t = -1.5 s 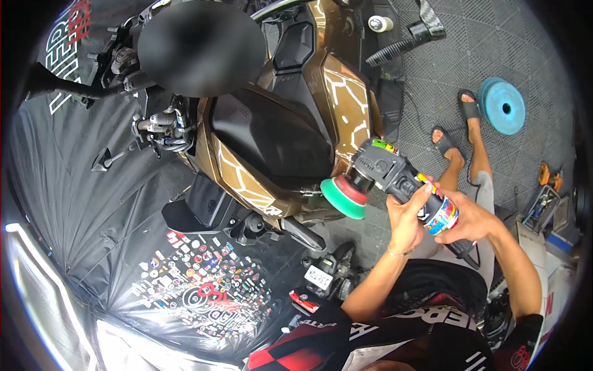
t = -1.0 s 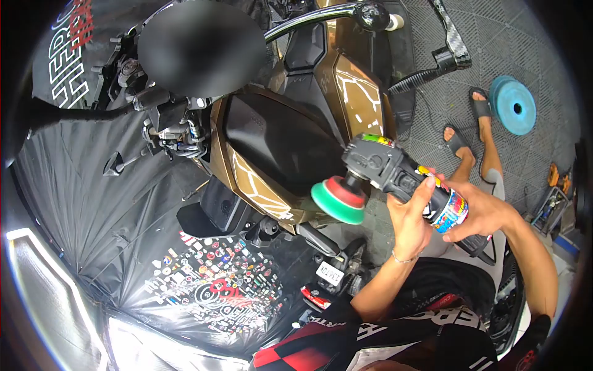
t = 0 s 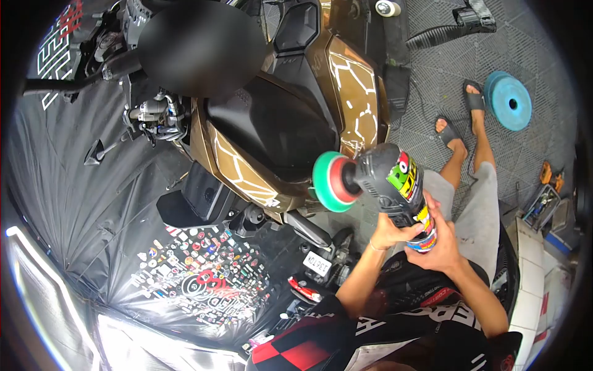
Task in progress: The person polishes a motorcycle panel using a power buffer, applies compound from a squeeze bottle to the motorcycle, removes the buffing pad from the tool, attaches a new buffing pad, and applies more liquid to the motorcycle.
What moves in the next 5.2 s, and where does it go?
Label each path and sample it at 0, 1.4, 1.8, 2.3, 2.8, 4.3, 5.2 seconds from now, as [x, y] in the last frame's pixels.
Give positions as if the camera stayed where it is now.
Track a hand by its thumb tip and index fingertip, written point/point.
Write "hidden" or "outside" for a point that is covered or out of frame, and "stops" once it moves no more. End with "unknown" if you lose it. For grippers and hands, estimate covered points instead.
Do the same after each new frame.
power buffer with green pad: [389, 188] [405, 199] [405, 199] [402, 150] [403, 156] [392, 154] [406, 172]
left hand: [423, 228]/[420, 179] [429, 228]/[427, 205] [429, 226]/[428, 211] [432, 171]/[432, 139] [436, 161]/[437, 146] [418, 175]/[422, 130] [436, 205]/[437, 183]
right hand: [409, 247]/[423, 204] [411, 258]/[430, 213] [411, 262]/[430, 208] [451, 217]/[447, 155] [455, 219]/[448, 174] [452, 212]/[447, 152] [431, 241]/[444, 192]

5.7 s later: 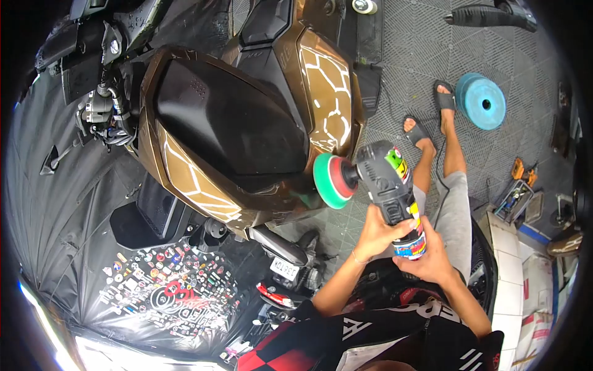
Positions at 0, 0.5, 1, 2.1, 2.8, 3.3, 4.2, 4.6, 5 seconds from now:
power buffer with green pad: [387, 185] [381, 210] [342, 207] [380, 151] [368, 143] [380, 150] [354, 75] [372, 112] [343, 71]
left hand: [414, 221]/[410, 211] [412, 243]/[408, 227] [401, 261]/[403, 218] [422, 160]/[414, 141] [399, 163]/[411, 129] [409, 169]/[418, 145] [380, 90]/[389, 83] [396, 137]/[406, 120] [360, 85]/[379, 82]
right hand: [396, 260]/[408, 221] [395, 278]/[404, 237] [384, 273]/[399, 224] [451, 209]/[437, 160] [433, 203]/[434, 142] [424, 212]/[428, 158] [390, 155]/[395, 120] [399, 192]/[407, 151] [371, 149]/[379, 124]

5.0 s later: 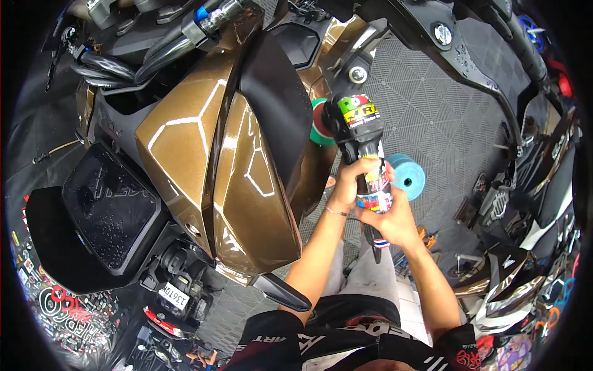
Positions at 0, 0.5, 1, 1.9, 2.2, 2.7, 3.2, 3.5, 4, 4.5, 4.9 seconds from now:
power buffer with green pad: [359, 139] [363, 187] [364, 147] [363, 224] [364, 186] [368, 140] [369, 182] [358, 202] [363, 191] [380, 185] [383, 240]
left hand: [373, 159]/[384, 161] [385, 210]/[390, 198] [383, 165]/[386, 165] [384, 254]/[387, 239] [379, 212]/[387, 202] [390, 162]/[392, 161] [399, 198]/[394, 189] [398, 211]/[391, 209] [394, 208]/[390, 195] [398, 217]/[380, 201] [382, 267]/[383, 253]
right hand: [360, 209]/[366, 191] [374, 253]/[378, 221] [372, 218]/[376, 195] [369, 280]/[375, 260] [373, 249]/[379, 226] [379, 210]/[382, 190] [394, 243]/[397, 210] [402, 257]/[390, 235] [390, 243]/[387, 212] [399, 237]/[405, 211] [403, 270]/[402, 252]

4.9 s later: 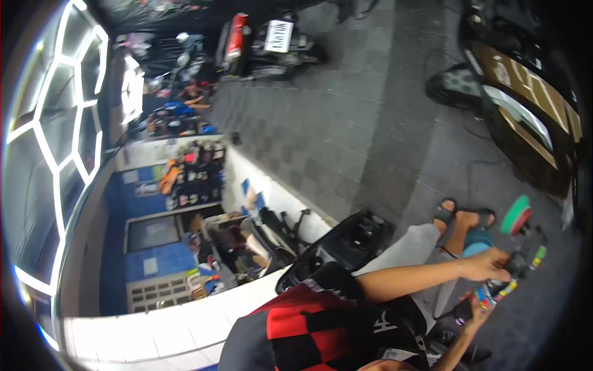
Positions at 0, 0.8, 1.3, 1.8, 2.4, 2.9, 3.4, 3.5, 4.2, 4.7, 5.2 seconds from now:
power buffer with green pad: [514, 264] [484, 220] [467, 190] [480, 178] [525, 213] [510, 227] [507, 186] [506, 183] [466, 178] [464, 152] [479, 167]
round blue spool stool: [476, 243] [476, 243] [471, 270] hidden hidden hidden hidden hidden hidden hidden hidden
left hand: [507, 275]/[509, 269] [488, 240]/[487, 226] [481, 204]/[472, 190] [492, 199]/[486, 178] [510, 241]/[515, 211] [495, 243]/[493, 217] [498, 214]/[488, 192] [495, 214]/[485, 196] [469, 178]/[464, 158] [463, 155]/[459, 142] [468, 162]/[467, 149]
right hand: [475, 295]/[483, 286] [469, 279]/[484, 256] [480, 257]/[478, 234] [487, 242]/[487, 236] [521, 220]/[524, 207] [493, 252]/[510, 223] [498, 214]/[508, 194] [504, 211]/[511, 185] [473, 212]/[481, 183] [469, 183]/[470, 156] [481, 196]/[473, 167]

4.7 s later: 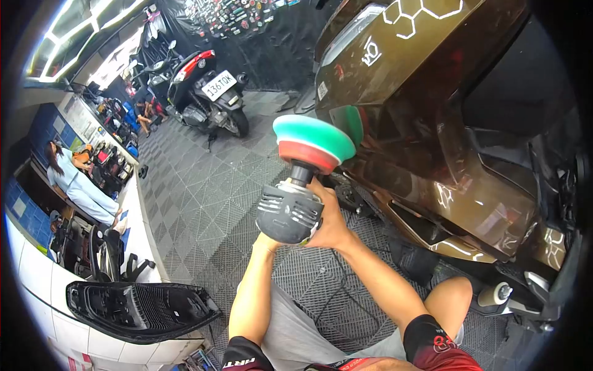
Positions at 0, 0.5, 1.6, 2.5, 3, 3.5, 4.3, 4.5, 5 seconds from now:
power buffer with green pad: [295, 197] [312, 218] [299, 203] [283, 181] [280, 173] [287, 174] [290, 172] [291, 172] [287, 163]
left hand: [303, 216]/[303, 199] [300, 217]/[302, 197] [290, 213]/[301, 198] [313, 228]/[320, 209] [309, 229]/[316, 209] [312, 228]/[317, 202] [313, 206]/[313, 189] [313, 204]/[314, 188] [314, 237]/[319, 204]
right hand: [283, 233]/[288, 182] [299, 260]/[288, 199] [282, 246]/[287, 183] [269, 232]/[296, 180] [262, 228]/[291, 173] [270, 222]/[287, 169] [276, 206]/[285, 167] [278, 204]/[287, 165] [266, 221]/[284, 163]

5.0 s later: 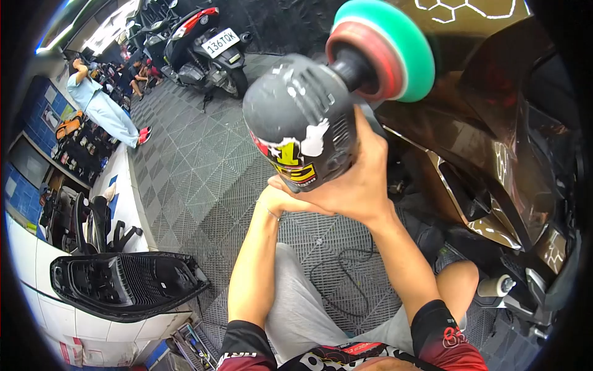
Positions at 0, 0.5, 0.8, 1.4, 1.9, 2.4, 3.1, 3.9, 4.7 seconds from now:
power buffer with green pad: [310, 111] [294, 91] [324, 116] [342, 124] [306, 111] [331, 118] [365, 174] [309, 128] [347, 123]
left hand: [327, 204]/[335, 166] [335, 202]/[341, 175] [330, 217]/[334, 170] [325, 204]/[332, 172] [340, 194]/[344, 172] [344, 210]/[344, 169] [327, 203]/[322, 172] [342, 201]/[344, 173] [370, 238]/[369, 184]
right hand: [288, 176]/[321, 102] [275, 152]/[304, 98] [289, 186]/[319, 107] [291, 196]/[333, 112] [289, 161]/[309, 106] [299, 181]/[327, 133] [333, 230]/[368, 146] [307, 178]/[322, 112] [313, 217]/[344, 126]

